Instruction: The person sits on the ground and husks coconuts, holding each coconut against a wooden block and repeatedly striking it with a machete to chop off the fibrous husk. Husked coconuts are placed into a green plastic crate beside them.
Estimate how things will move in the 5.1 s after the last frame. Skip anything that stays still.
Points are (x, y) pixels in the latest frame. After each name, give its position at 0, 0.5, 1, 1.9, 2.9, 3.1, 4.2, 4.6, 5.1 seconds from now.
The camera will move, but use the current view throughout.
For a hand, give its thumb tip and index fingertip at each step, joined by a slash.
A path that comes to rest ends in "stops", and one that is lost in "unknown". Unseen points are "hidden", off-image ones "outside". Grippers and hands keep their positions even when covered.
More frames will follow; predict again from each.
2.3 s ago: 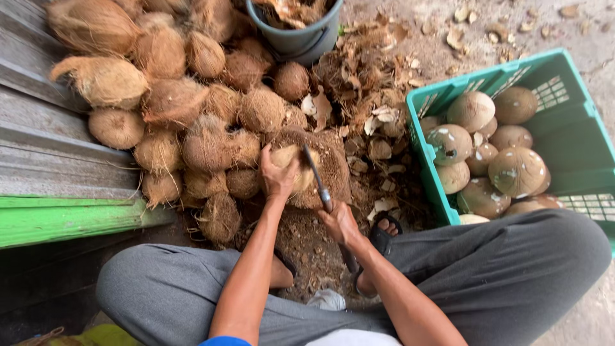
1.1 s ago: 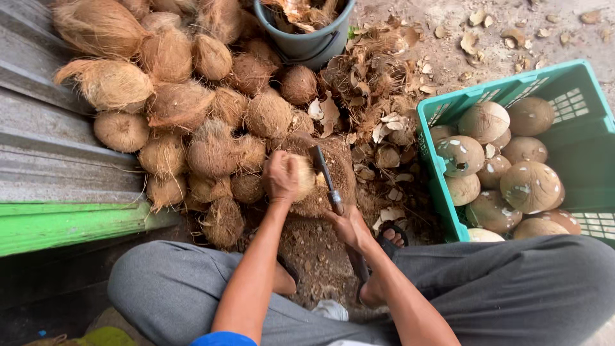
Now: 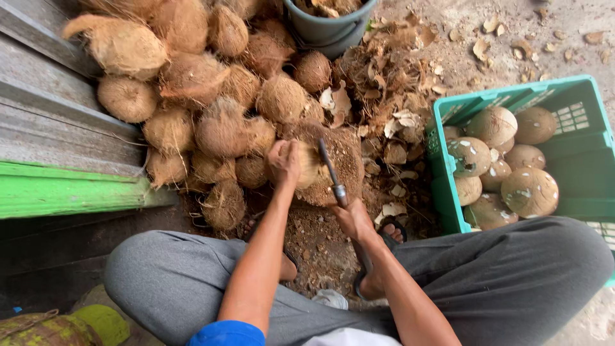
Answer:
pale partly husked coconut: (300, 164) (300, 166) (292, 163) (299, 167) (298, 160) (298, 157) (296, 159) (299, 159) (282, 151)
wooden-handled machete: (340, 194) (339, 188) (340, 186) (344, 177) stops
strip of fibrous husk: hidden hidden hidden hidden (320, 184) (321, 181) (315, 190) (322, 182) (311, 196)
left hand: (290, 137)/(288, 145) (300, 139)/(290, 144) (280, 141)/(282, 150) (286, 148)/(290, 141) (320, 161)/(294, 134) (318, 160)/(295, 134) (309, 147)/(288, 137) (320, 158)/(289, 127) (293, 138)/(281, 136)
right hand: (328, 202)/(334, 211) (331, 196)/(337, 208) (329, 202)/(332, 212) (317, 186)/(327, 170) (312, 183)/(310, 191) (312, 183)/(306, 188) (313, 197)/(313, 207) (318, 190)/(318, 198) (325, 227)/(325, 230)

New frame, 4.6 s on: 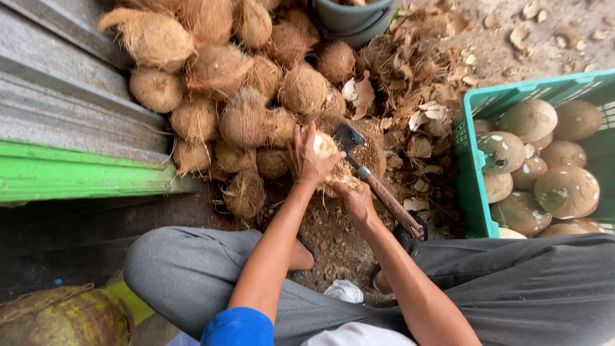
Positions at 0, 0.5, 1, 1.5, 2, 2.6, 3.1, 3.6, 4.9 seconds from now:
pale partly husked coconut: (319, 153) (303, 145) (311, 148) (305, 141) (310, 151) (312, 155) (314, 156) stops
wooden-handled machete: (364, 173) (364, 173) (364, 173) (366, 173) (386, 154) (366, 176) (368, 174) (380, 176) (355, 179)
strip of fibrous husk: (341, 177) (330, 190) (386, 72) hidden hidden hidden hidden hidden hidden
left hand: (340, 152)/(310, 121) (313, 132)/(302, 129) (320, 132)/(298, 128) (325, 141)/(290, 120) (311, 134)/(288, 129) (300, 130)/(297, 145) (300, 130)/(303, 139) (298, 132)/(302, 147) (303, 121)/(305, 131)
right hand: (337, 185)/(337, 192) (343, 221)/(343, 224) (400, 105)/(427, 87) (366, 194)/(381, 168) (374, 171)/(378, 163) (358, 188)/(360, 194) (360, 189)/(364, 196) (370, 190)/(372, 191) (347, 192)/(351, 201)

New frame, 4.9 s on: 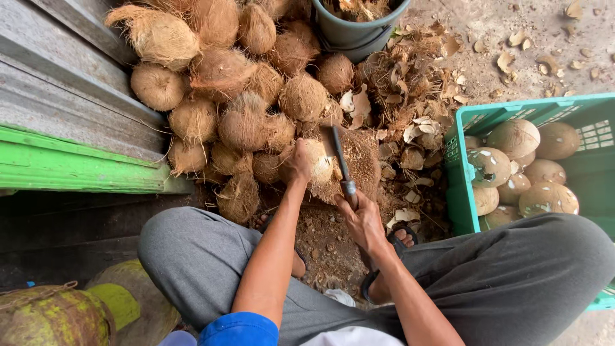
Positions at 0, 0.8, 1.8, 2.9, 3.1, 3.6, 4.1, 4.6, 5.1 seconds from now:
wooden-handled machete: (349, 188) (342, 191) (357, 190) (350, 192) (345, 195) (343, 198) (363, 190) (374, 188) (354, 196)
left hand: (299, 129)/(300, 139) (300, 141)/(304, 150) (299, 132)/(295, 141) (307, 144)/(306, 148) (303, 150)/(304, 158) (303, 144)/(302, 158) (310, 145)/(300, 140) (306, 143)/(309, 152) (307, 141)/(310, 152)
right hand: (340, 200)/(344, 210) (337, 200)/(345, 209) (348, 198)/(348, 203) (339, 197)/(348, 208) (340, 204)/(345, 214) (336, 206)/(340, 211) (352, 201)/(361, 207) (359, 200)/(360, 200) (351, 204)/(353, 211)

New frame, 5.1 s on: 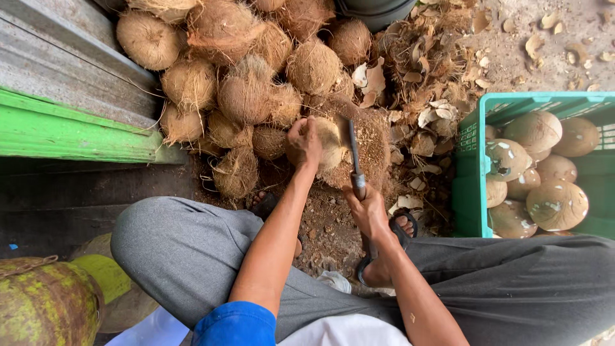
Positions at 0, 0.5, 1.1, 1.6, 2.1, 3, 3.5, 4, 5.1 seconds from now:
wooden-handled machete: (358, 182) (364, 178) (366, 178) (369, 170) (355, 177) (368, 172) (365, 168) (380, 168) (355, 168)
left hand: (310, 117)/(312, 128) (308, 115)/(312, 126) (317, 124)/(318, 132) (316, 131)/(311, 128) (321, 132)/(306, 134) (318, 136)/(307, 128) (305, 121)/(307, 133) (305, 121)/(309, 132) (313, 130)/(313, 137)
right hand: (353, 188)/(354, 195) (350, 186)/(357, 197) (357, 191)/(367, 200) (353, 182)/(363, 195) (348, 189)/(352, 198) (354, 187)/(361, 189) (352, 185)/(358, 195) (359, 183)/(361, 193) (348, 181)/(353, 188)

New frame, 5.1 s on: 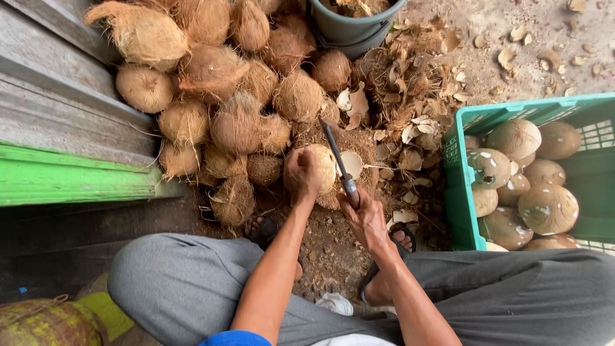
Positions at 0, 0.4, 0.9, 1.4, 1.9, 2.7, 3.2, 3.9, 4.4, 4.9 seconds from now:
wooden-handled machete: (350, 185) (358, 188) (352, 191) (353, 187) (360, 192) (360, 182) (353, 192) (362, 194) (352, 195) (344, 196)
left hand: (308, 152)/(309, 158) (318, 151)/(316, 150) (301, 146)/(303, 149) (302, 147)/(305, 148) (300, 149)/(303, 152) (308, 151)/(301, 148) (308, 149)/(298, 146) (298, 146)/(300, 150) stops
right hand: (344, 199)/(350, 206) (351, 200)/(359, 212) (344, 205)/(355, 217) (342, 204)/(349, 217) (344, 203)/(346, 212) (352, 197)/(355, 201) (341, 204)/(351, 218) (345, 204)/(342, 208) (340, 204)/(346, 215) (339, 205)/(339, 213)

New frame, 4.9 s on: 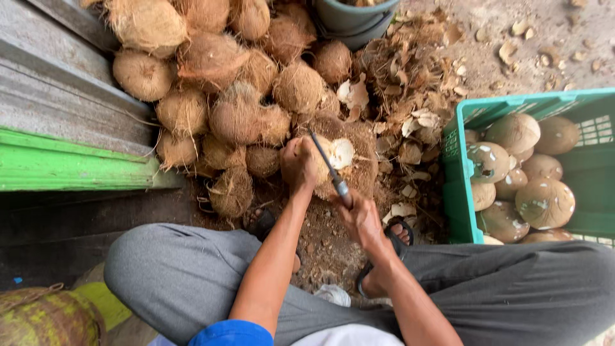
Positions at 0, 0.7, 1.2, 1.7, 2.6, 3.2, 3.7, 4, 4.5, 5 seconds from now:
left hand: (305, 136)/(301, 142) (303, 142)/(301, 143) (296, 138)/(288, 142) (297, 139)/(292, 141) (302, 142)/(296, 143) (301, 143)/(295, 138) (296, 145)/(291, 141) (297, 148)/(290, 144) (299, 141)/(293, 133) (298, 145)/(301, 146)
right hand: (337, 197)/(337, 205) (339, 195)/(350, 209) (341, 193)/(352, 210) (333, 199)/(341, 212) (339, 198)/(337, 207) (339, 196)/(342, 205) (331, 197)/(337, 208) (331, 200)/(334, 211) (334, 194)/(343, 207) (332, 199)/(337, 210)

